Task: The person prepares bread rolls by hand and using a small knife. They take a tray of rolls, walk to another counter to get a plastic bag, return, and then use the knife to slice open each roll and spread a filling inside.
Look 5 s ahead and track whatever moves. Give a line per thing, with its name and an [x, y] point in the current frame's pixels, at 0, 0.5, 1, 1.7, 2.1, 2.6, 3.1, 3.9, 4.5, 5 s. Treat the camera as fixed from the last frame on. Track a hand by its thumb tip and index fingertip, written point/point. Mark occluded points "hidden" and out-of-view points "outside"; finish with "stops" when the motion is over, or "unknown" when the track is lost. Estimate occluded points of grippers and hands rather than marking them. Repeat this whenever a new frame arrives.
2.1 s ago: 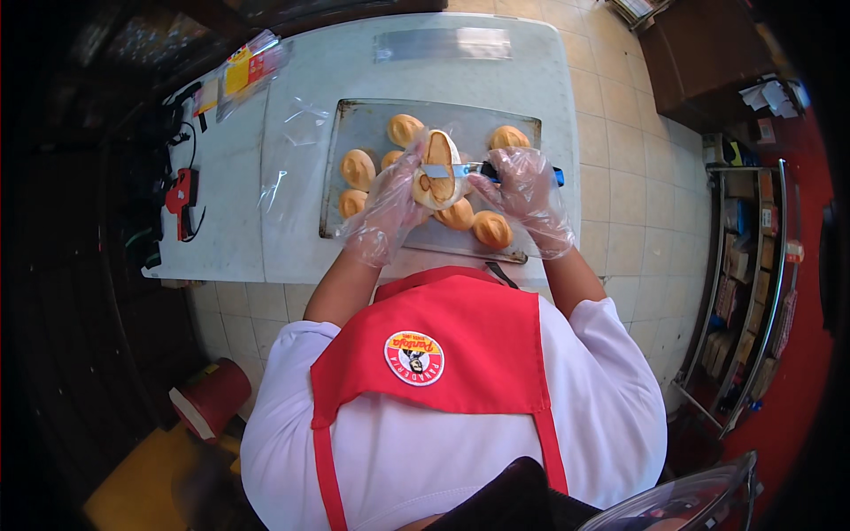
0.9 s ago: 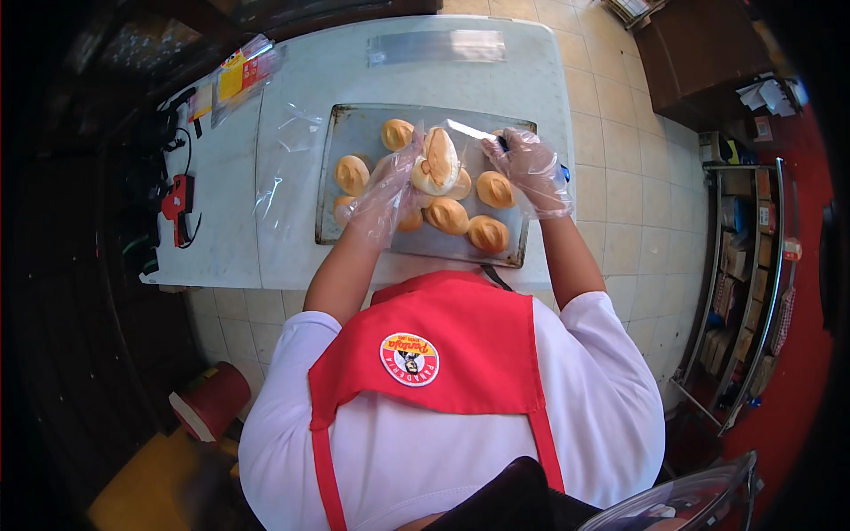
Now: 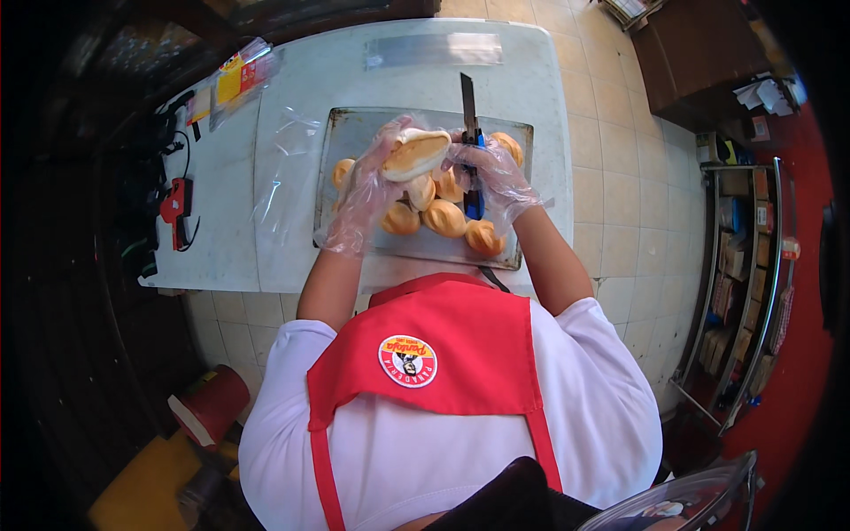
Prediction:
blue and black utility knife: [473, 146] [457, 150] [444, 176] [460, 174] [472, 175] [461, 184] [471, 179] [480, 183] stops
bread roll with pale sides: [416, 154] [401, 139] [385, 145] [388, 148] [400, 151] [410, 154] [412, 157] [422, 159] [426, 163] [429, 165]
left hand: [392, 140]/[413, 127] [363, 136]/[398, 118] [338, 145]/[372, 133] [341, 144]/[371, 128] [355, 130]/[397, 125] [376, 128]/[408, 130] [386, 126]/[414, 129] [400, 123]/[426, 132] [403, 128]/[429, 136] [410, 127]/[434, 136]
right hand: [453, 151]/[446, 144] [432, 159]/[430, 144] [434, 184]/[456, 180] [445, 181]/[469, 178] [452, 182]/[478, 178] [444, 189]/[467, 182] [455, 184]/[479, 180] [460, 191]/[485, 185] stops

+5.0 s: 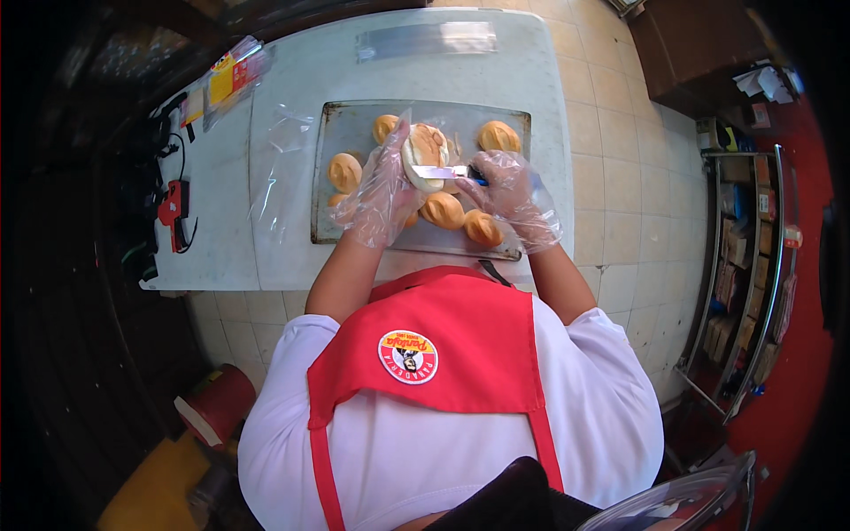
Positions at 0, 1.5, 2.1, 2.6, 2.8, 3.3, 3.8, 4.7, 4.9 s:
blue and black utility knife: [474, 174] [492, 157] [475, 156] [486, 155] [487, 155] [495, 162] [501, 149] [518, 166] [469, 166]
bread roll with pale sides: [425, 157] [433, 171] [424, 163] [431, 165] [432, 165] [392, 169] [364, 197] [356, 196] [356, 196]
left hand: [403, 119]/[429, 127] [416, 129]/[434, 132] [411, 129]/[435, 140] [420, 133]/[440, 137] [424, 134]/[444, 137] [373, 150]/[396, 149] [359, 179]/[351, 167] [407, 167]/[413, 148] [393, 144]/[418, 138]
right hand: [459, 181]/[479, 172] [481, 160]/[498, 161] [459, 159]/[483, 157] [471, 158]/[490, 154] [471, 157]/[491, 154] [483, 160]/[498, 164] [490, 157]/[495, 160] [501, 171]/[498, 165] [457, 173]/[454, 159]

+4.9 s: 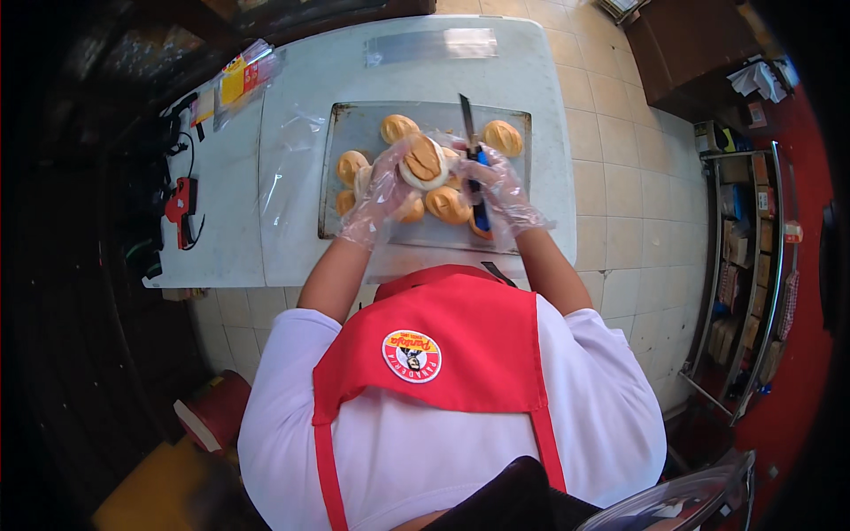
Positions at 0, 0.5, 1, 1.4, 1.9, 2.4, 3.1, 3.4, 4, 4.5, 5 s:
blue and black utility knife: [475, 158] [466, 181] [470, 170] [478, 167] [488, 161] [489, 153] [490, 148] [506, 149] [481, 150] [482, 143] [499, 147]
bread roll with pale sides: [424, 161] [408, 148] [425, 147] [435, 149] [434, 149] [441, 150] [442, 157] [435, 155] [424, 143] [431, 149] [433, 154]
left hand: [404, 137]/[427, 134] [380, 132]/[405, 128] [402, 125]/[421, 124] [417, 125]/[428, 125] [415, 122]/[435, 126] [428, 118]/[446, 120] [432, 123]/[451, 124] [425, 125]/[442, 124] [413, 120]/[433, 121] [428, 147]/[441, 122] [433, 155]/[448, 129]
right hand: [465, 164]/[461, 152] [456, 181]/[467, 177] [454, 174]/[476, 173] [462, 170]/[484, 167] [473, 166]/[493, 165] [475, 156]/[494, 155] [476, 148]/[493, 148] [490, 146]/[503, 151] [467, 152]/[486, 150] [469, 146]/[490, 145] [478, 151]/[497, 149]

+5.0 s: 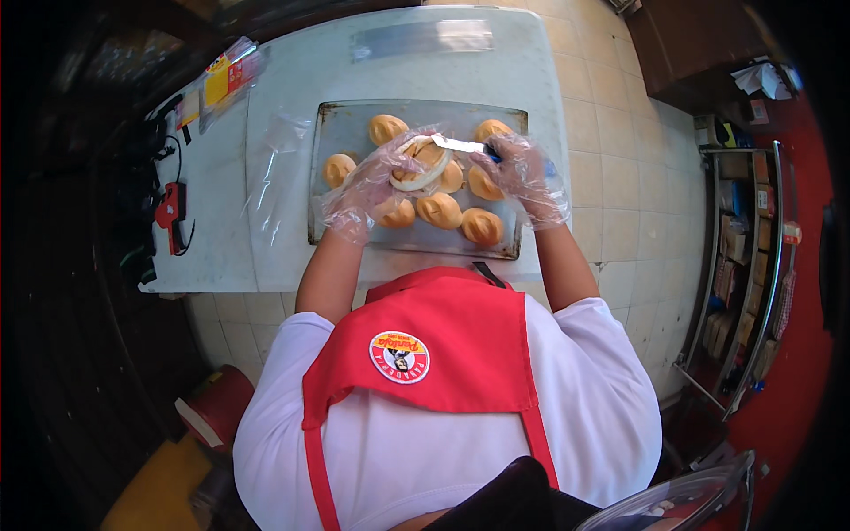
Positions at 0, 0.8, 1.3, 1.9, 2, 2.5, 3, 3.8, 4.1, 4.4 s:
blue and black utility knife: [490, 151] [454, 153] [464, 164] [465, 155] [484, 151] [485, 155] [483, 152] [488, 152] [497, 150] [477, 149]
bread roll with pale sides: [420, 162] [419, 142] [405, 145] [418, 145] [420, 146] [424, 153] [432, 162] [434, 170] [414, 163] [401, 150]
left hand: [420, 165]/[436, 134] [396, 122]/[413, 110] [377, 128]/[404, 122] [396, 126]/[413, 123] [397, 126]/[415, 123] [405, 128]/[427, 128] [419, 135]/[439, 134] [437, 176]/[444, 145] [397, 139]/[421, 138] [372, 131]/[399, 127]
right hand: [467, 156]/[488, 153] [454, 131]/[435, 147] [449, 168]/[468, 164] [451, 158]/[477, 154] [465, 154]/[489, 151] [465, 161]/[489, 155] [469, 157]/[494, 152] [468, 155]/[493, 150] [476, 149]/[490, 155] [464, 148]/[471, 152]

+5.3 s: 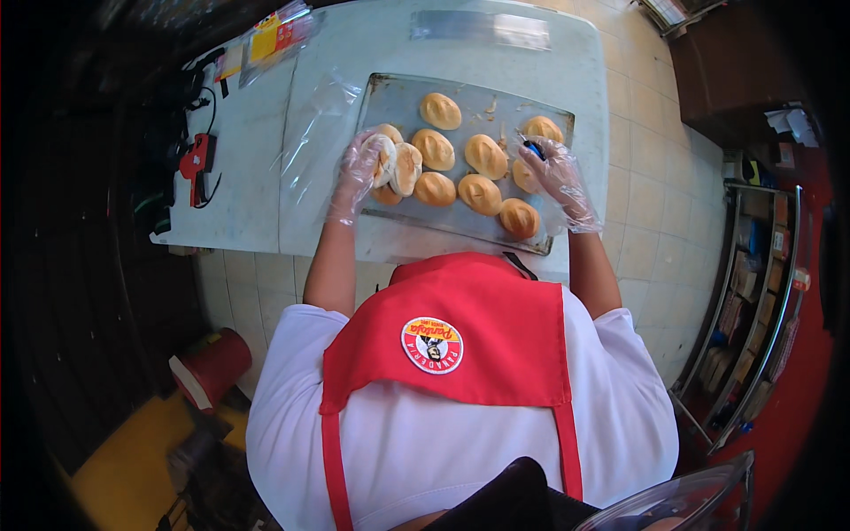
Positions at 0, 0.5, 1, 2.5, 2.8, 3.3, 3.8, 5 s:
blue and black utility knife: [533, 149] [549, 111] [532, 100] [539, 106] [539, 106] [539, 106] [539, 106] [552, 96]
bread roll with pale sides: [405, 169] [405, 169] [408, 178] [391, 145] [405, 108] stops
bread roll with pale sides: [380, 161] [370, 155] [400, 158] [388, 118] [396, 91] [388, 100] [385, 94] [385, 94]
left hand: [379, 142]/[377, 134] [367, 144]/[363, 135] [402, 161]/[391, 139] [410, 121]/[394, 100] [410, 86]/[404, 78] [397, 94]/[389, 85] [391, 166]/[388, 137] [365, 136]/[380, 121]
right hand: [522, 151]/[529, 142] [556, 120]/[556, 113] [535, 96]/[534, 86] [416, 118]/[408, 112] [417, 95]/[417, 87] [483, 106]/[491, 93] [574, 156]/[579, 137] [567, 123]/[567, 105]

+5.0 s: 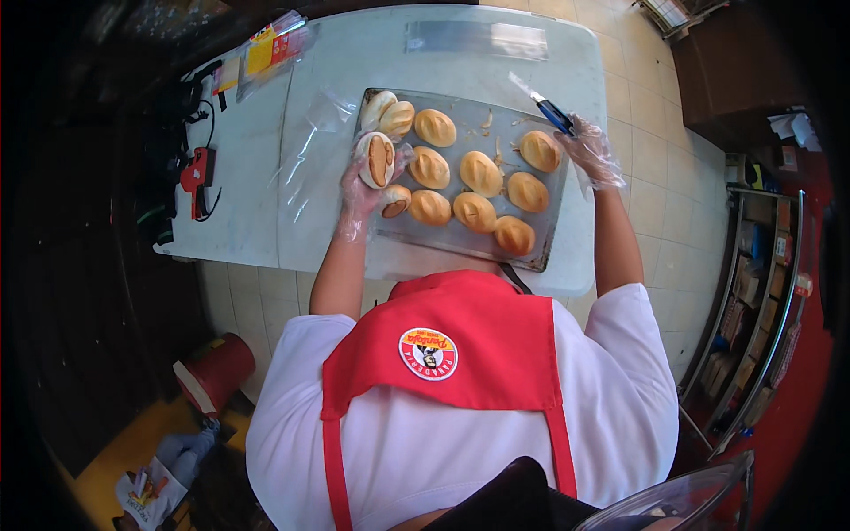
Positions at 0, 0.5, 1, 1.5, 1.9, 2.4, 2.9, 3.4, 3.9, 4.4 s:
blue and black utility knife: [549, 110] [542, 169] [496, 185] [505, 164] [497, 183] [505, 180] [503, 174] [517, 169] [518, 158] [527, 151]
golden bread roll: [376, 159] [420, 159] [464, 139] [461, 151] [451, 144] [452, 144] [461, 149] [468, 150] stops
golden bread roll: [394, 200] [386, 167] stops
left hand: [359, 155]/[375, 138] [399, 136]/[425, 133] [434, 119]/[459, 118] [435, 127]/[458, 122] [430, 124]/[458, 124] [437, 128]/[455, 128] [453, 134]/[465, 132] [460, 137]/[469, 127] [462, 137]/[478, 135] [465, 144]/[480, 135]
right hand: [564, 137]/[565, 118] [526, 174]/[530, 157] [490, 185]/[500, 187] [509, 142]/[491, 146] [480, 181]/[494, 182] [479, 177]/[497, 177] [486, 173]/[503, 172] [494, 165]/[511, 167] [501, 154]/[514, 157] [505, 148]/[518, 150]

